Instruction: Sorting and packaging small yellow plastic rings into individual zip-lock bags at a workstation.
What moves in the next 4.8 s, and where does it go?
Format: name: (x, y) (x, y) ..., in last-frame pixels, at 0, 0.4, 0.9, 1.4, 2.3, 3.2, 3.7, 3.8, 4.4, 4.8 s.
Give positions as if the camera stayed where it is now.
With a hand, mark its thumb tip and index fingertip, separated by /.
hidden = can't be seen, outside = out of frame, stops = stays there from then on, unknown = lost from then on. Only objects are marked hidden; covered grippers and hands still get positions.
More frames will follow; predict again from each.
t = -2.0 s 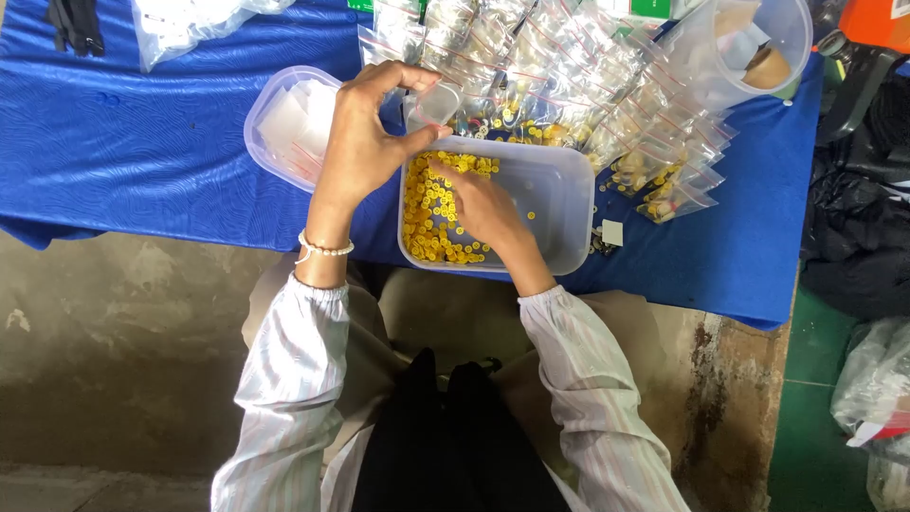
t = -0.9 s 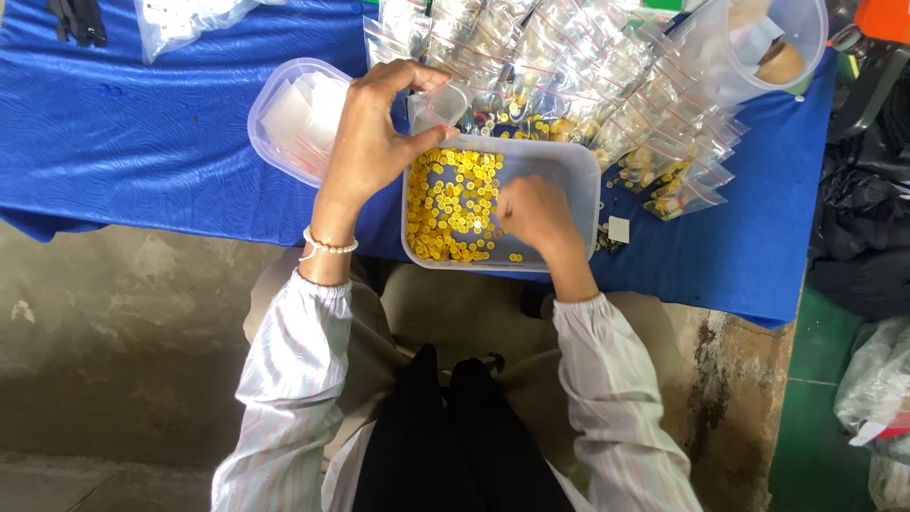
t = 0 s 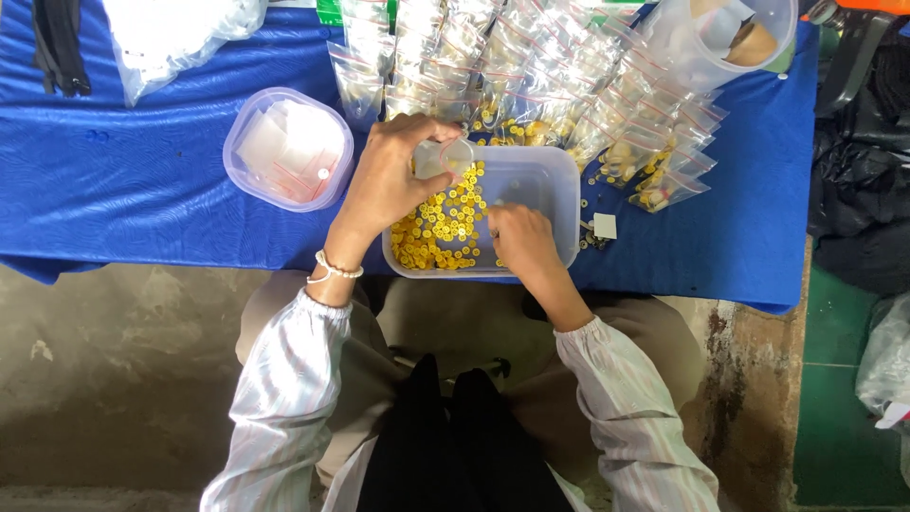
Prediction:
small clear zip-lock bag: (444, 158) (441, 157) (441, 157) (442, 159) (431, 144) (430, 149) (443, 156) (432, 150) stops
left hand: (447, 180)/(459, 138) (445, 177)/(456, 137) (444, 181)/(453, 142) (446, 182)/(457, 142) (448, 164)/(443, 122) (435, 171)/(444, 131) (446, 176)/(459, 137) (438, 173)/(449, 134) stops
right hand: (500, 237)/(498, 237) (510, 220)/(502, 222) (492, 242)/(491, 240) (489, 241)/(490, 243) (477, 176)/(458, 164) (465, 175)/(462, 176) (482, 150)/(479, 142) (485, 167)/(477, 167) (472, 195)/(483, 204) (489, 196)/(479, 212)

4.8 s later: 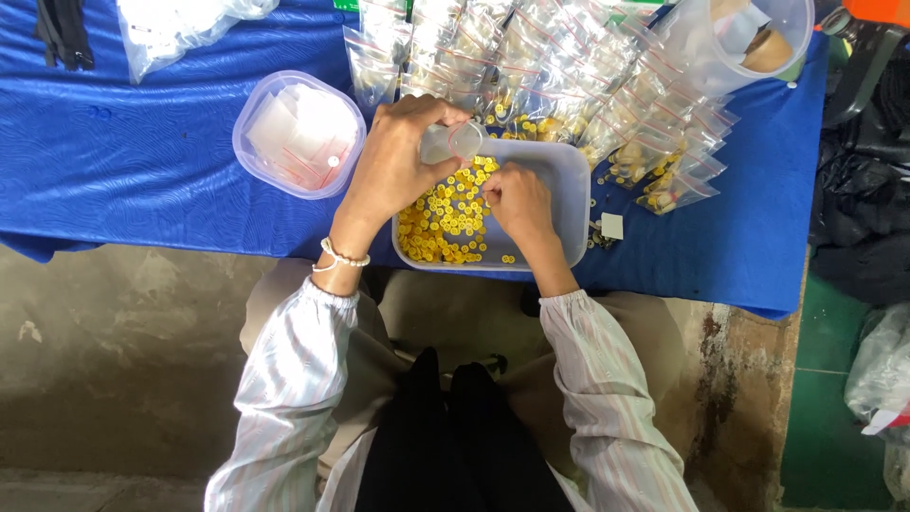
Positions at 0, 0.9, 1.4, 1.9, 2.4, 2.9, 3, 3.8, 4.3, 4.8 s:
small clear zip-lock bag: (452, 142) (471, 157) (468, 154) (476, 159) (498, 181) (473, 152) (473, 154) (472, 154) (478, 161) (460, 123)
left hand: (461, 164)/(464, 126) (461, 178)/(480, 144) (470, 176)/(486, 135) (476, 180)/(491, 142) (497, 199)/(509, 171) (475, 173)/(489, 135) (476, 173)/(492, 136) (470, 174)/(487, 136) (479, 182)/(494, 147) (477, 144)/(468, 100)
right hand: (500, 191)/(489, 207) (527, 151)/(532, 141) (540, 211)/(534, 206) (536, 210)/(537, 211) (523, 184)/(528, 169) (562, 194)/(555, 203) (559, 193)/(553, 202) (556, 186)/(550, 194) (507, 157)/(507, 155) (442, 225)/(450, 210)

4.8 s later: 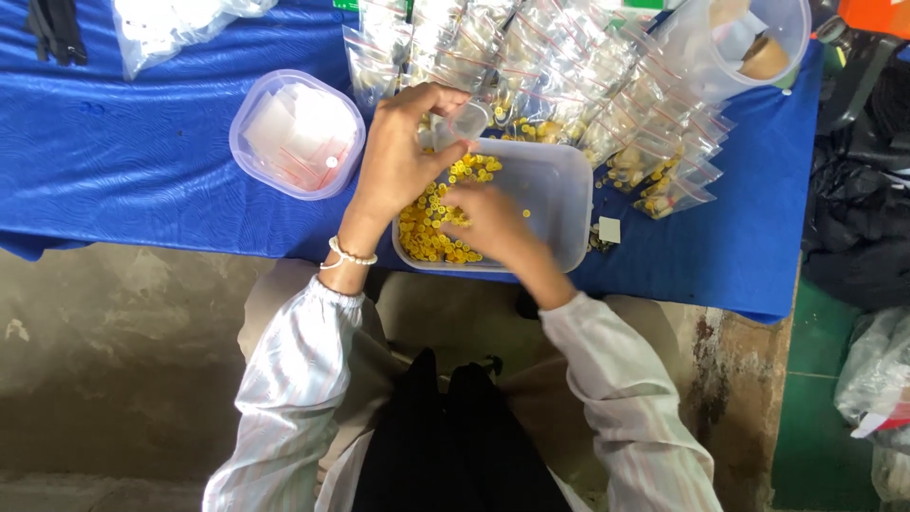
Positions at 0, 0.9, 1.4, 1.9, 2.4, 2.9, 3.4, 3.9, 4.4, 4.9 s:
small clear zip-lock bag: (459, 125) (464, 132) (465, 133) (464, 132) (466, 135) (466, 134) (467, 134) (465, 134) (475, 151) (452, 116)
left hand: (476, 147)/(467, 102) (476, 150)/(475, 111) (476, 152)/(473, 113) (474, 150)/(473, 113) (474, 154)/(474, 115) (481, 150)/(477, 112) (480, 153)/(478, 114) (477, 151)/(478, 111) (475, 172)/(491, 133) (462, 135)/(459, 94)
right hand: (439, 226)/(447, 212) (454, 210)/(446, 193) (447, 215)/(443, 214) (474, 199)/(472, 197) (432, 214)/(438, 224) (451, 216)/(459, 231) (447, 223)/(445, 225) (445, 219)/(447, 232) (500, 146)/(495, 137) (422, 218)/(418, 187)

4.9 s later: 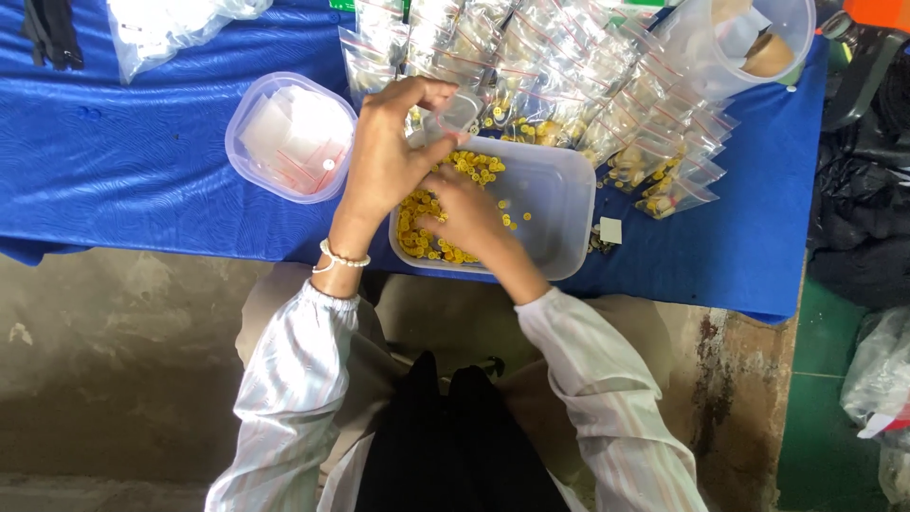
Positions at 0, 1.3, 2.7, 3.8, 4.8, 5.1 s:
small clear zip-lock bag: (448, 117) (483, 169) (452, 121) (487, 170) (453, 113) (454, 112)
left hand: (458, 136)/(455, 94) (482, 192)/(492, 158) (459, 141)/(455, 99) (492, 195)/(494, 160) (472, 128)/(445, 102) (475, 128)/(448, 91)
right hand: (420, 220)/(415, 187) (506, 181)/(496, 152) (462, 205)/(485, 194) (516, 160)/(522, 140) (473, 191)/(477, 193) (409, 253)/(403, 220)

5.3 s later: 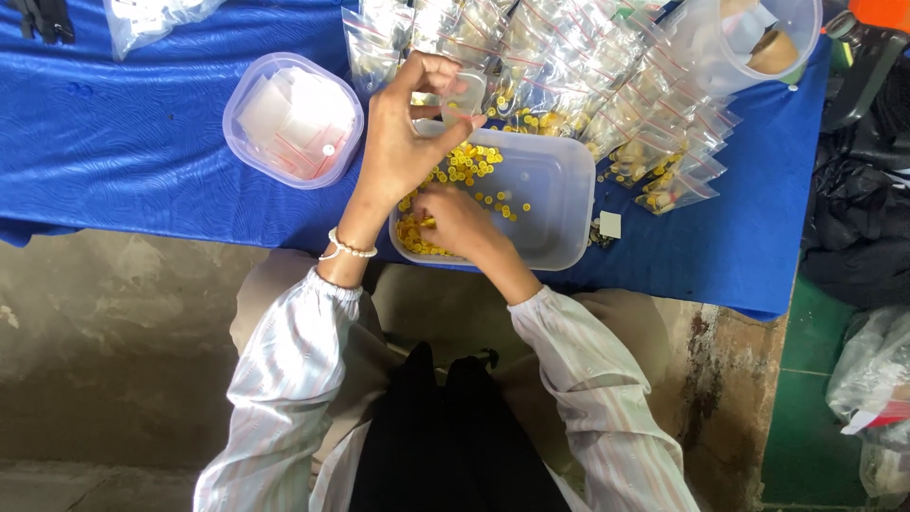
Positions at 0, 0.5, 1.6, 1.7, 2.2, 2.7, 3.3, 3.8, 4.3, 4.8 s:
small clear zip-lock bag: (461, 100) (467, 106) (489, 159) (489, 159) (481, 153) (475, 127) (475, 128) (481, 146) (486, 157) (486, 147)
pinch of yellow plastic rings: (428, 222) (486, 188) hidden hidden hidden hidden hidden hidden hidden hidden
left hand: (481, 117)/(456, 78) (485, 126)/(468, 85) (488, 186)/(495, 151) (489, 187)/(495, 150) (484, 178)/(491, 133) (476, 152)/(481, 104) (475, 153)/(481, 103) (479, 166)/(496, 123) (490, 183)/(504, 138) (486, 170)/(499, 128)
right hand: (421, 229)/(424, 226) (459, 204)/(460, 198) (521, 146)/(518, 135) (523, 148)/(513, 133) (541, 131)/(525, 120) (448, 244)/(449, 237) (443, 240)/(453, 249) (514, 184)/(512, 164) (517, 160)/(516, 144) (518, 146)/(527, 127)

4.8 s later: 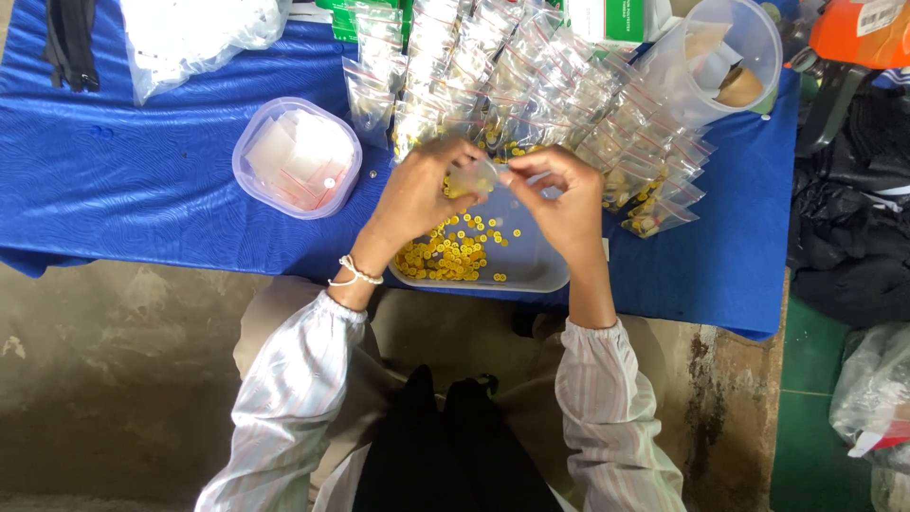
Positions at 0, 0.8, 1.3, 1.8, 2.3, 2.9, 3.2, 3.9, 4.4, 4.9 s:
small clear zip-lock bag: (473, 178) (452, 138) (454, 148) (467, 170) (449, 137) (451, 147) (466, 183) (473, 188) (458, 143) (441, 127)
pinch of yellow plastic rings: hidden hidden hidden hidden hidden (452, 232) (508, 183) hidden hidden hidden
left hand: (474, 198)/(485, 160) (464, 154)/(454, 117) (464, 166)/(462, 123) (469, 191)/(483, 150) (467, 154)/(454, 112) (464, 156)/(453, 114) (475, 201)/(487, 164) (476, 211)/(489, 171) (466, 162)/(470, 125) (453, 143)/(440, 100)
right hand: (502, 176)/(510, 159) (409, 253)/(409, 255) (456, 221)/(455, 220) (497, 164)/(504, 156) (485, 233)/(487, 220) (450, 237)/(452, 237) (509, 192)/(506, 177) (501, 178)/(509, 156) (496, 177)/(498, 169) (411, 229)/(413, 234)

